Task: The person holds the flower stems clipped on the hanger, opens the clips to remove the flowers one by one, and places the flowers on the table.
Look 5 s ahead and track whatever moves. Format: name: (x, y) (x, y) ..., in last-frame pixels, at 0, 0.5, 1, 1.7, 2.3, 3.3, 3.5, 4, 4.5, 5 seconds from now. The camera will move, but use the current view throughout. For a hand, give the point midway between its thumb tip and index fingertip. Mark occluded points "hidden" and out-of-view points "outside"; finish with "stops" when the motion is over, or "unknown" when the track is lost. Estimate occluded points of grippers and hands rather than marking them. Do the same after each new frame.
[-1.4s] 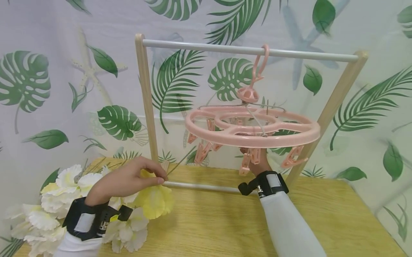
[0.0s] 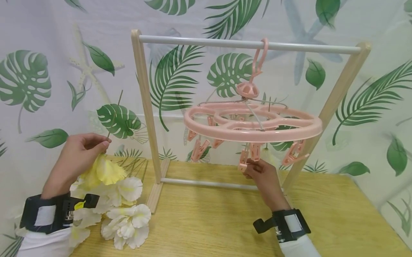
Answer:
yellow artificial flower: (103, 171) (93, 182) (80, 172) (78, 180) (88, 185) (76, 179) stops
white artificial flower: (270, 158) (270, 158) (270, 158) (270, 158) (270, 158) (270, 158) (270, 158) (270, 158) (259, 168) (255, 174)
left hand: (124, 141) (119, 147) (105, 140) (106, 162) (111, 166) (122, 156) (133, 151) (162, 170) (194, 189) (231, 178)
right hand: (249, 161) (249, 162) (249, 162) (249, 163) (249, 164) (257, 157) (263, 153) (265, 143) (263, 139) (261, 145)

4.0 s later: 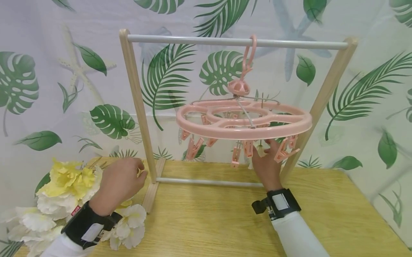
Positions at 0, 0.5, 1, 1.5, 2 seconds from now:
white artificial flower: (255, 158) (248, 164) (245, 169) (251, 170) (252, 171)
left hand: (156, 168) (189, 187) (225, 175) (251, 150) (258, 143)

